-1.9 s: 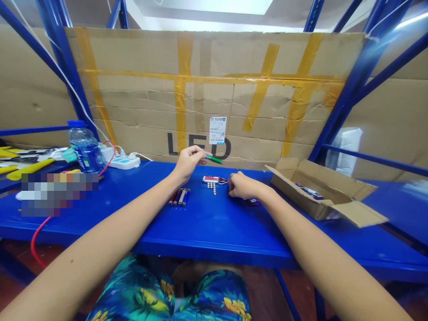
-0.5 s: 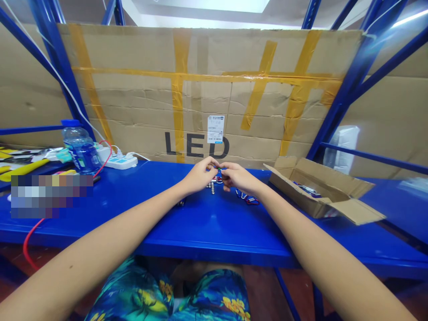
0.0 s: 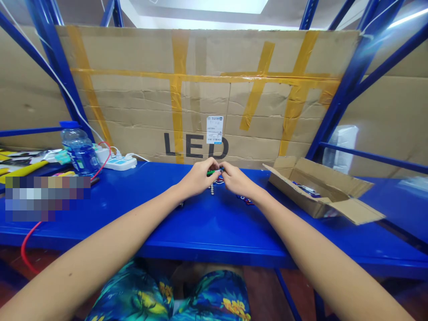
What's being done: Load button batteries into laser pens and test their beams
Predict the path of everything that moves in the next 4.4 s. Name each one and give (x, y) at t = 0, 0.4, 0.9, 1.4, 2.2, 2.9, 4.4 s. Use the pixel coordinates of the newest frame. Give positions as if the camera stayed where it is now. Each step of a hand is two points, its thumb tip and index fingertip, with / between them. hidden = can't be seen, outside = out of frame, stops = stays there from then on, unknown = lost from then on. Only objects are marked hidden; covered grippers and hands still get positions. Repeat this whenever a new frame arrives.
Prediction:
left hand: (219, 173)/(219, 171) (218, 173)/(218, 173) (210, 167)/(211, 162) (210, 153)/(217, 156) (191, 141)/(209, 154) (193, 142)/(210, 156) (195, 143)/(213, 158)
right hand: (223, 172)/(216, 172) (223, 172)/(217, 172) (222, 172)/(220, 173) (218, 172)/(222, 177) (220, 174)/(226, 178) stops

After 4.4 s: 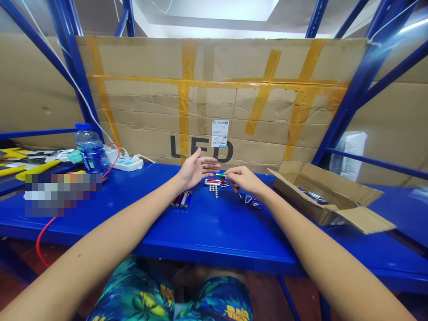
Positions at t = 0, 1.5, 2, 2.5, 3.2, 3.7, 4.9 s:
left hand: (201, 147)/(218, 162) (201, 147)/(217, 162) (200, 146)/(218, 161) (200, 147)/(217, 161) (200, 146)/(217, 161) (200, 147)/(218, 161) (215, 174)/(218, 170)
right hand: (226, 177)/(233, 182) (227, 176)/(234, 182) (227, 176)/(230, 183) (226, 175)/(230, 182) (227, 175)/(230, 181) (227, 175)/(230, 181) (229, 178)/(227, 172)

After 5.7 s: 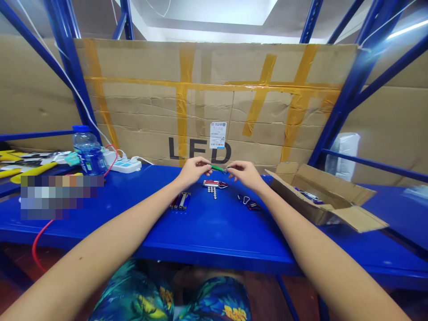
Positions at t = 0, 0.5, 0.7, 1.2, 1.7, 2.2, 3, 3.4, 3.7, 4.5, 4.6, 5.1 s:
green laser pen: (218, 169) (218, 171) (216, 172) (215, 173) (215, 177) (216, 179) (217, 180) (211, 180) stops
green carabiner clip: (229, 171) (228, 173) (229, 174) (227, 176) (225, 179) (224, 181) (223, 181) (222, 182) (222, 182) hidden hidden hidden
left hand: (212, 166)/(211, 165) (210, 172)/(211, 170) (209, 173)/(210, 173) (210, 171)/(211, 172) (209, 174)/(210, 175) (207, 176)/(208, 177) (210, 179)/(212, 178) (210, 177)/(214, 179) (210, 179)/(215, 179) (191, 187)/(191, 187) (188, 191)/(189, 191) (189, 193)/(190, 193)
right hand: (227, 170)/(226, 170) (229, 171)/(230, 170) (230, 174)/(230, 174) (230, 176)/(224, 176) (229, 177)/(224, 177) (229, 177)/(223, 178) (228, 181)/(222, 182) (233, 180)/(224, 178) (233, 181)/(222, 179) (219, 186)/(208, 186) (208, 194)/(195, 194) (193, 202)/(185, 204)

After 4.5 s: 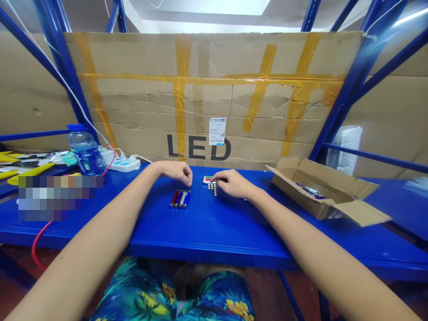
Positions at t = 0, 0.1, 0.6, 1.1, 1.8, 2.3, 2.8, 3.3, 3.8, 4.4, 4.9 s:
blue laser pen: (187, 200) (187, 200) (187, 199) (218, 189) (228, 176) (228, 176) (227, 177) (224, 177) (223, 179) (225, 177) (226, 180)
silver pen end cap: (185, 207) (185, 207) (185, 207) (201, 198) (209, 202) stops
left hand: (191, 184)/(191, 185) (188, 188)/(189, 189) (189, 191)/(190, 191) (201, 198)/(197, 195) (217, 190)/(217, 193) (216, 193)/(216, 196) (212, 192)/(216, 195) (209, 193)/(209, 194) (221, 175)/(224, 174) (218, 177)/(221, 178) (212, 194)/(218, 198)
right hand: (219, 183)/(208, 184) (209, 191)/(195, 191) (193, 200)/(185, 202) (221, 197)/(223, 194) (230, 181)/(231, 177) (230, 183)/(227, 174) (231, 183)/(229, 184) (228, 183)/(226, 183) (225, 183)/(220, 182) (225, 183)/(221, 183) (230, 184)/(224, 186)

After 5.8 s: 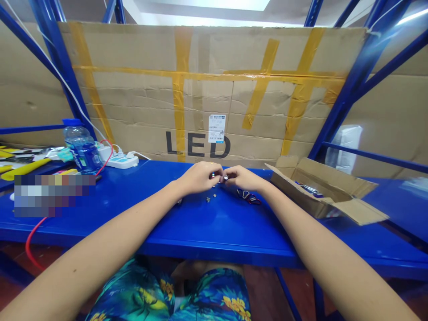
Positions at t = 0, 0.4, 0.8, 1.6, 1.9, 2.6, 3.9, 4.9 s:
blue laser pen: (225, 178) (225, 177) (224, 178) (218, 174) (210, 169) (216, 169) (218, 171) (225, 171)
silver pen end cap: (208, 199) (208, 199) (208, 199) (208, 199) (208, 199) (208, 199) (214, 170) (217, 169)
left hand: (218, 178)/(222, 180) (215, 194)/(216, 198) (212, 194)/(213, 197) (221, 174)/(219, 173) (212, 160)/(214, 160) (219, 171)/(219, 170) (214, 173)/(213, 174) (219, 171)/(217, 173)
right hand: (227, 184)/(222, 183) (226, 183)/(221, 183) (226, 185)/(221, 184) (216, 181)/(217, 185) (215, 190)/(208, 193) (214, 176)/(217, 177) (220, 175)/(219, 171) (220, 173)/(222, 171)

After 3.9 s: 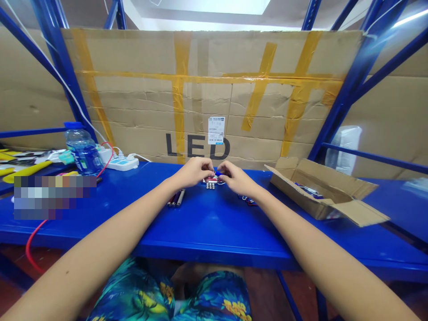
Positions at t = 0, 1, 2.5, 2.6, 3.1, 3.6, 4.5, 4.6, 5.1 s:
blue laser pen: (218, 173) (225, 173) (225, 173) (224, 173) (219, 163) (213, 157) (211, 170) stops
silver pen end cap: (214, 171) (217, 170) (217, 171) (216, 172) (212, 161) hidden hidden hidden hidden
blue carabiner clip: (244, 195) (244, 195) (244, 195) (244, 195) (244, 195) (238, 193) (221, 174) stops
left hand: (214, 174)/(213, 176) (219, 173)/(217, 175) (218, 174)/(216, 176) (218, 175)/(216, 177) (214, 162)/(212, 163) (205, 153)/(202, 155) (220, 173)/(217, 175) stops
right hand: (220, 176)/(219, 173) (220, 175)/(222, 173) (222, 175)/(221, 176) (222, 175)/(221, 177) (226, 164)/(224, 165) (235, 194)/(240, 191) (220, 172)/(223, 174) (221, 172)/(223, 175) (222, 174)/(228, 174)

